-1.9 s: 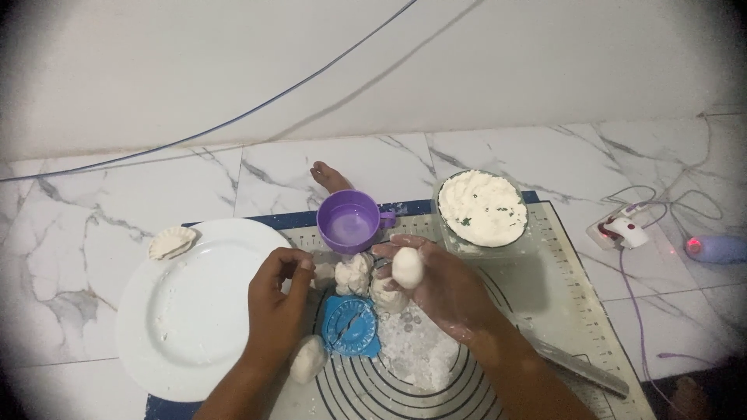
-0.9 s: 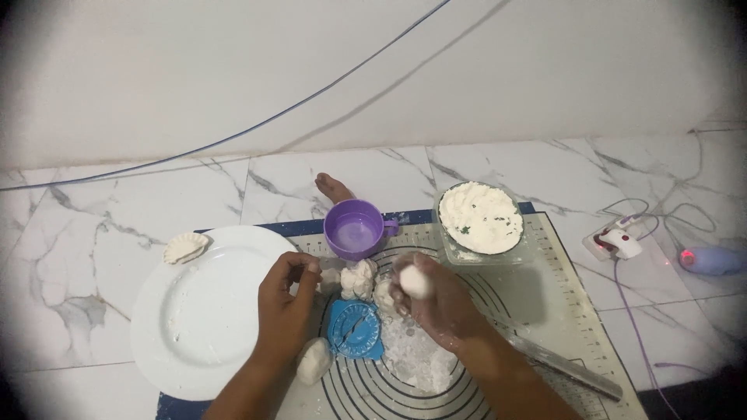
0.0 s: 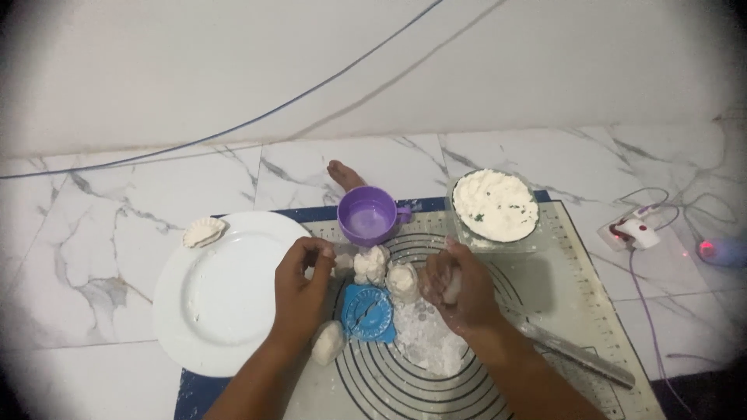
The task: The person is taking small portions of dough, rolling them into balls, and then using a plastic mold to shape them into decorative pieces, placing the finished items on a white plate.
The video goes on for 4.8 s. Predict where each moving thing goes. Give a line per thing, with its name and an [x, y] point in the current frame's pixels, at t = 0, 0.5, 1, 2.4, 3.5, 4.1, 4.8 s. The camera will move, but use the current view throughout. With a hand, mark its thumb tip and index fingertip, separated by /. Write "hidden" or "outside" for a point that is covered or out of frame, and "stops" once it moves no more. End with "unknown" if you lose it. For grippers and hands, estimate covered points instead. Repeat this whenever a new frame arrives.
smooth white dough piece: [452, 286] [442, 284] [436, 278] [443, 284] [384, 276] [385, 278] [390, 280]
left hand: [328, 249]/[334, 250] [328, 251]/[332, 250] [328, 252]/[333, 251] [336, 259]/[340, 258] [383, 295]/[377, 261] [384, 292]/[384, 262] [385, 299]/[380, 272]
right hand: [453, 236]/[451, 280] [441, 241]/[435, 280] [440, 236]/[427, 265] [456, 229]/[437, 273] [388, 285]/[391, 267] [387, 283]/[390, 259] [389, 281]/[395, 273]

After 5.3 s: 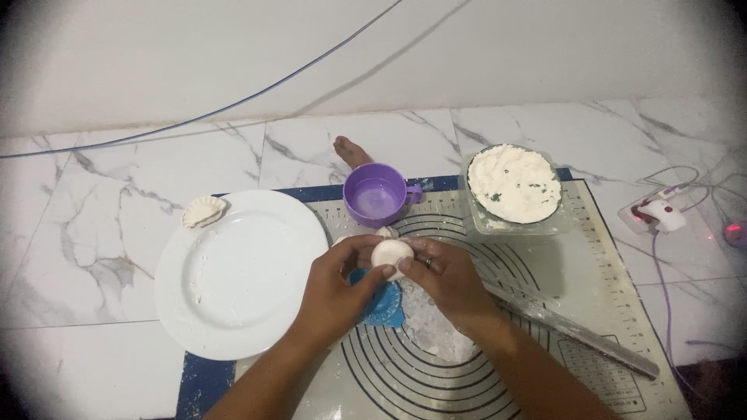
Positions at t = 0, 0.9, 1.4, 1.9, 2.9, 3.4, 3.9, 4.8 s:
smooth white dough piece: [392, 257] [399, 267] [398, 263] [399, 260] [398, 276] [406, 272] [402, 264] [403, 273]
left hand: [389, 271]/[383, 240] [394, 276]/[388, 246] [388, 274]/[381, 238] [395, 280]/[382, 233] [397, 286]/[387, 257] [394, 285]/[386, 249] [393, 280]/[382, 234] [397, 284]/[388, 243]
right hand: [399, 260]/[401, 246] [400, 262]/[402, 264] [410, 270]/[399, 243] [410, 265]/[402, 255] [404, 273]/[404, 272] [409, 274]/[402, 260] [412, 268]/[408, 248] [405, 264]/[412, 273]

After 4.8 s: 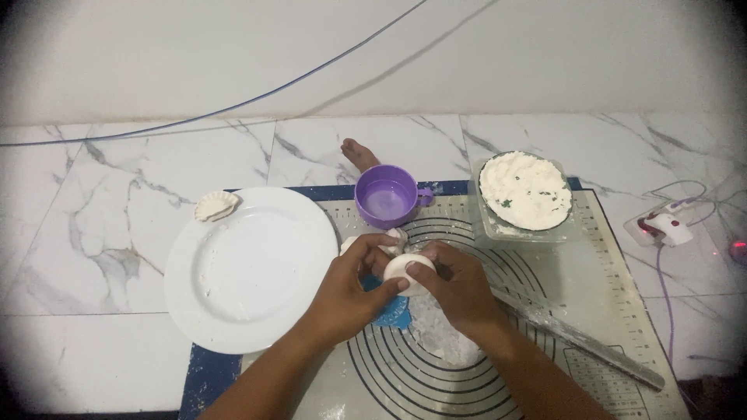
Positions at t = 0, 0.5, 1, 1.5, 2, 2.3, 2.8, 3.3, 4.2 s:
smooth white dough piece: [410, 273] [407, 267] [406, 263] [405, 263] [412, 269] [420, 255] [445, 225] [382, 199] [402, 184]
left hand: [404, 284]/[395, 242] [400, 274]/[387, 232] [403, 277]/[389, 230] [404, 282]/[391, 232] [403, 278]/[389, 235] [365, 239]/[359, 215] [343, 227]/[344, 211] [345, 227]/[349, 217] [347, 228]/[354, 220]
right hand: [411, 264]/[418, 273] [413, 253]/[409, 262] [415, 252]/[411, 251] [413, 257]/[412, 260] [415, 259]/[416, 267] [414, 257]/[420, 242] [448, 215]/[454, 199] [398, 202]/[388, 189] [412, 185]/[412, 171]

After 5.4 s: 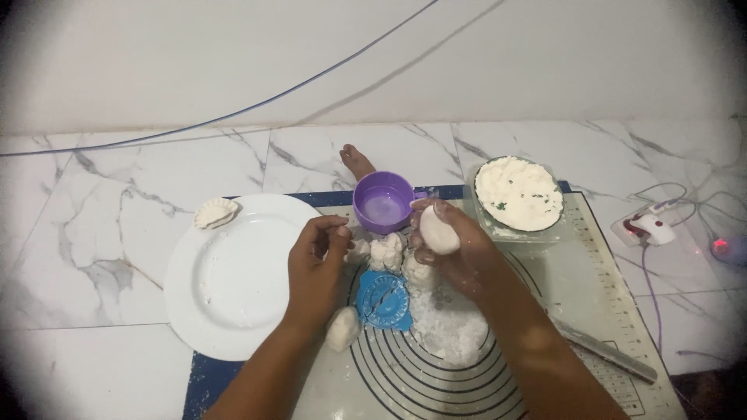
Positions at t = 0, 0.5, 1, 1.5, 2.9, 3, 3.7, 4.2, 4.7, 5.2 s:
smooth white dough piece: [438, 231] [442, 244] [447, 241] [426, 232] [443, 237] [446, 241] [450, 235] [445, 245] [441, 242] [438, 247]
right hand: [438, 203]/[417, 201] [454, 196]/[438, 225] [459, 196]/[454, 240] [438, 205]/[417, 193] [453, 202]/[431, 214] [447, 202]/[440, 235] [453, 203]/[437, 197] [445, 205]/[444, 235] [448, 206]/[427, 222] [443, 213]/[418, 204]

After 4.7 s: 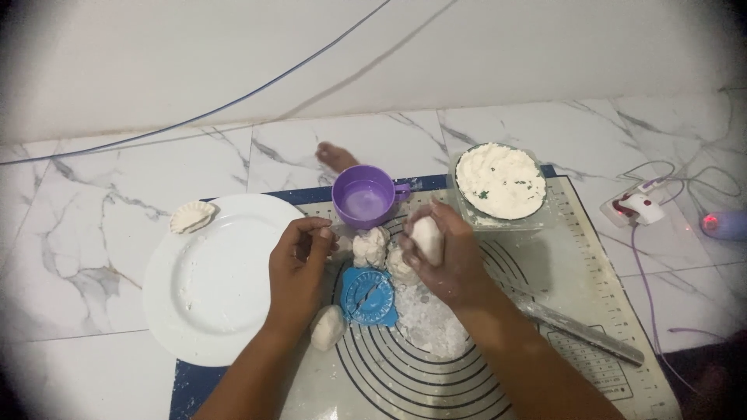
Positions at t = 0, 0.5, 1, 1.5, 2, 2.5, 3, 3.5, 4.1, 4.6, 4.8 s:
right hand: [433, 202]/[412, 220] [427, 211]/[402, 202] [415, 220]/[403, 200] [419, 217]/[410, 192] [416, 218]/[414, 188] [416, 221]/[418, 186] [425, 210]/[412, 199] [418, 223]/[412, 198] [436, 198]/[426, 202] [412, 243]/[411, 225] [432, 200]/[406, 209]

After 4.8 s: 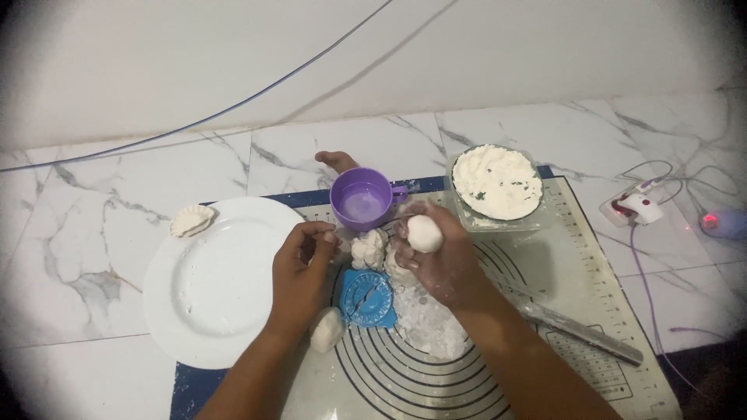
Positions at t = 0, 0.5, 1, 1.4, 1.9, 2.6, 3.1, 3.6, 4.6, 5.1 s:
smooth white dough piece: [424, 233] [424, 245] [430, 246] [425, 232] [433, 242] [415, 237] [445, 252] [425, 242] [414, 250] [424, 245]
left hand: [331, 235]/[335, 229] [331, 235]/[335, 229] [330, 236]/[334, 230] [330, 238]/[335, 231] [327, 241]/[333, 235] [329, 244]/[334, 237] [331, 242]/[336, 237] [329, 241]/[337, 236] [331, 251]/[337, 242] [333, 249]/[339, 243]
right hand: [429, 200]/[404, 209] [428, 201]/[420, 233] [425, 205]/[425, 242] [426, 200]/[409, 211] [433, 204]/[428, 239] [427, 206]/[411, 217] [448, 195]/[445, 242] [425, 209]/[416, 219] [419, 229]/[408, 219] [433, 220]/[415, 221]

